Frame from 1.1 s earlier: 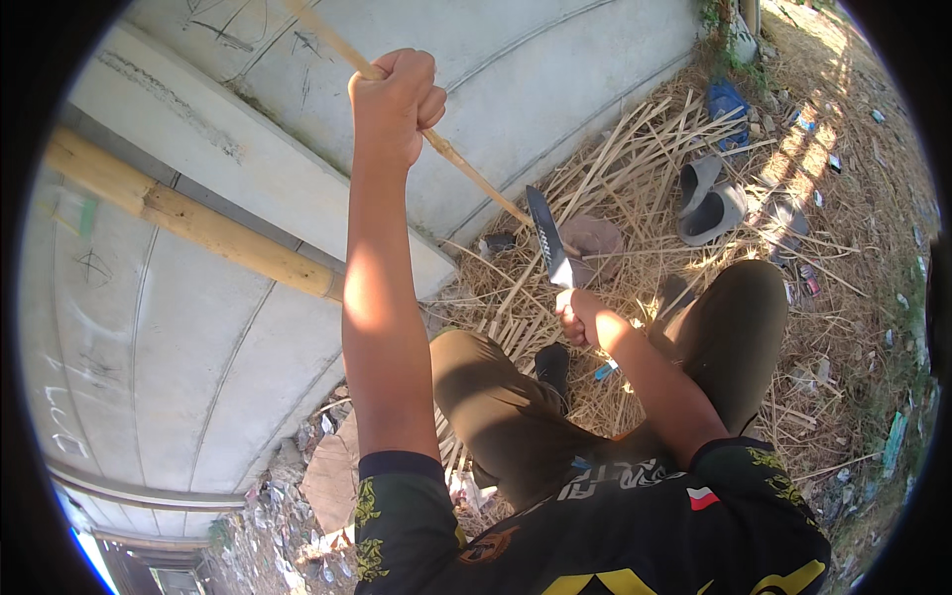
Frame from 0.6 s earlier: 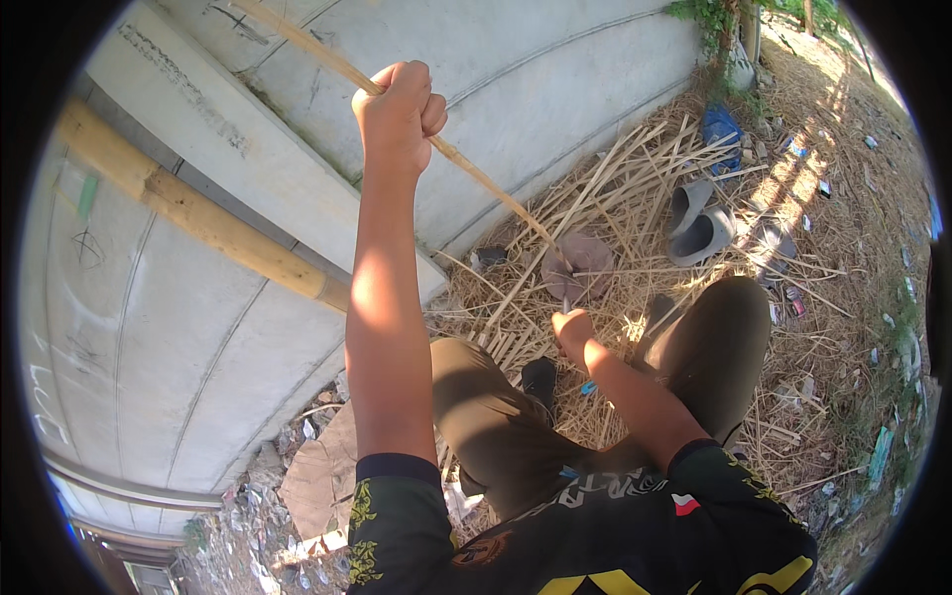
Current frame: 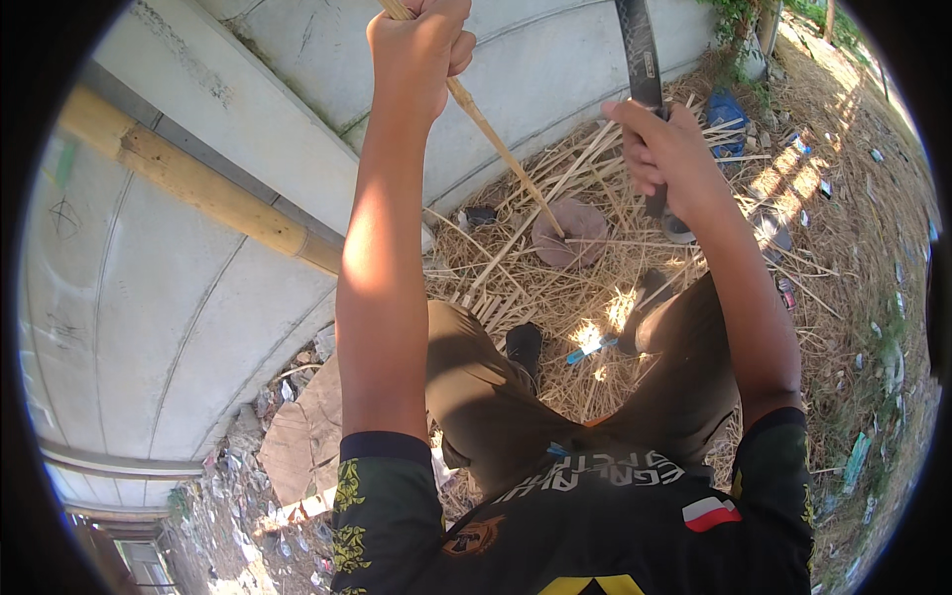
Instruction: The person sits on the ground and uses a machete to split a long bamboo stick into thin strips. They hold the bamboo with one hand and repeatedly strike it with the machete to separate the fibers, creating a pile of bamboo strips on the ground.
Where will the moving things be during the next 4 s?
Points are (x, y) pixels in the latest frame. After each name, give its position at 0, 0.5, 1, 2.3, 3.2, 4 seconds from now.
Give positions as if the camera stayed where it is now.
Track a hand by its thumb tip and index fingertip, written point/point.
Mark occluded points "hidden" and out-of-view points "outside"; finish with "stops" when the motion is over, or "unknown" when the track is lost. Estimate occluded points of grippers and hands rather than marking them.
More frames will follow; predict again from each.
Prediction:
long thin bamboo strip: (460, 94) (447, 92) (467, 86) (448, 102) (251, 128) (392, 180)
dark-bladed machete: (644, 71) (554, 192) (559, 221) (614, 77) (558, 221) (603, 163)
left hand: (456, 6)/(425, 32) (437, 11)/(404, 32) (447, 2)/(411, 28) (441, 16)/(420, 36) unknown
right hand: (616, 101)/(652, 137) (556, 228)/(563, 240) (572, 236)/(571, 247) (575, 163)/(582, 178) (556, 248)/(562, 259) (582, 191)/(593, 203)

